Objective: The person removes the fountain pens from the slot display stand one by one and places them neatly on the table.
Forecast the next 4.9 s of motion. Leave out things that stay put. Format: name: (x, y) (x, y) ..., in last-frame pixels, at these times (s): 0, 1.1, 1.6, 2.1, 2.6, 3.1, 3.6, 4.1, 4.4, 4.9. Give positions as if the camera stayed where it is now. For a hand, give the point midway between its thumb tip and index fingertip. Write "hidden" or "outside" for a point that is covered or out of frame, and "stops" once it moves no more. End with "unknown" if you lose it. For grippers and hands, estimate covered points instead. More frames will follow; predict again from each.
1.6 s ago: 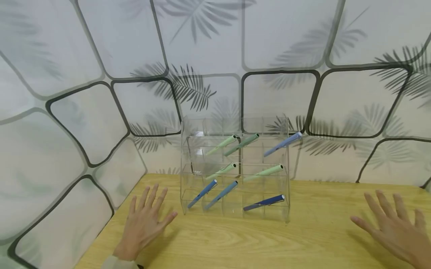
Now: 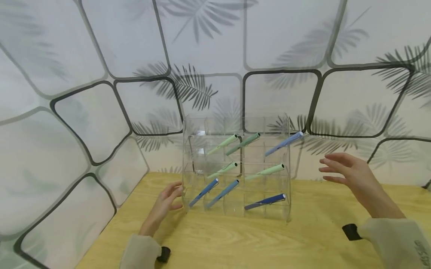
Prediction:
periwinkle blue fountain pen: (285, 143) (285, 143) (284, 143) (284, 143) (284, 143) (292, 135) (309, 136) (324, 148) (327, 163) (336, 180)
left hand: (181, 185) (187, 190) stops
right hand: (324, 158) (297, 137) (292, 136) (291, 136) (290, 133) (303, 126) (327, 127) (342, 132) (343, 144) (349, 158)

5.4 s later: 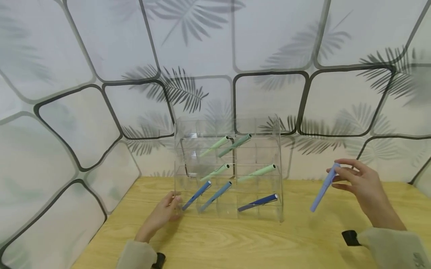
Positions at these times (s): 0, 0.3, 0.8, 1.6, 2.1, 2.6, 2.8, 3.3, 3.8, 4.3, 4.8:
periwinkle blue fountain pen: (325, 187) (325, 197) (321, 200) (320, 212) (316, 214) (301, 213) stops
right hand: (333, 164) (326, 170) (319, 175) (315, 191) (313, 195) (315, 192) (316, 184) (311, 159) (303, 142) (289, 136) (270, 138)

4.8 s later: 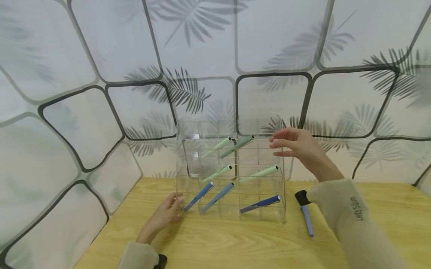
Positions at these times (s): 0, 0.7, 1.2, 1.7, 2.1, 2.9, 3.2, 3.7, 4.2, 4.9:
dark sage green fountain pen: (238, 146) (238, 146) (238, 146) (238, 146) (242, 141) (280, 139) (295, 142) (316, 158) (324, 175) (323, 194)
right hand: (272, 139) (255, 139) (249, 138) (246, 138) (255, 134) (296, 131) (311, 131) (327, 139) (326, 154) (323, 173)

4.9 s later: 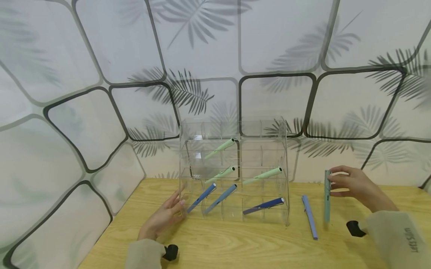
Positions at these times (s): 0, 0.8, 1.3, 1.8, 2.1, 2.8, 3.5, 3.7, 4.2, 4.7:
dark sage green fountain pen: (327, 196) (320, 208) (318, 213) (317, 218) stops
right hand: (327, 175) (318, 187) (315, 192) (319, 184) (318, 171) (302, 150) (284, 142) (280, 140) (263, 138) (249, 139)

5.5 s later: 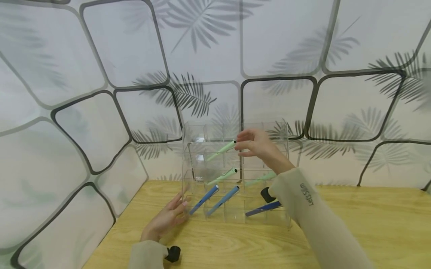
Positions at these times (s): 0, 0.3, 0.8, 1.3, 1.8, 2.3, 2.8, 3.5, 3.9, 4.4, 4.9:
pale mint green fountain pen: (222, 150) (222, 150) (222, 150) (232, 142) (246, 135) (271, 141) (304, 156) (323, 183) (327, 195) (331, 202) (330, 210)
right hand: (237, 140) (231, 142) (232, 142) (245, 132) (261, 124) (284, 123) (309, 132) (313, 159) (317, 167) (320, 176) (320, 186)

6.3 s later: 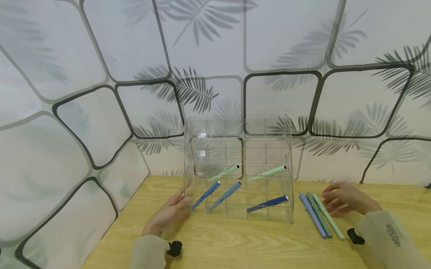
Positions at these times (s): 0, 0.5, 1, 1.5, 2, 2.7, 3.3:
right hand: (323, 195) (318, 178) (310, 170) (304, 165) (297, 165) (285, 168) (273, 170)

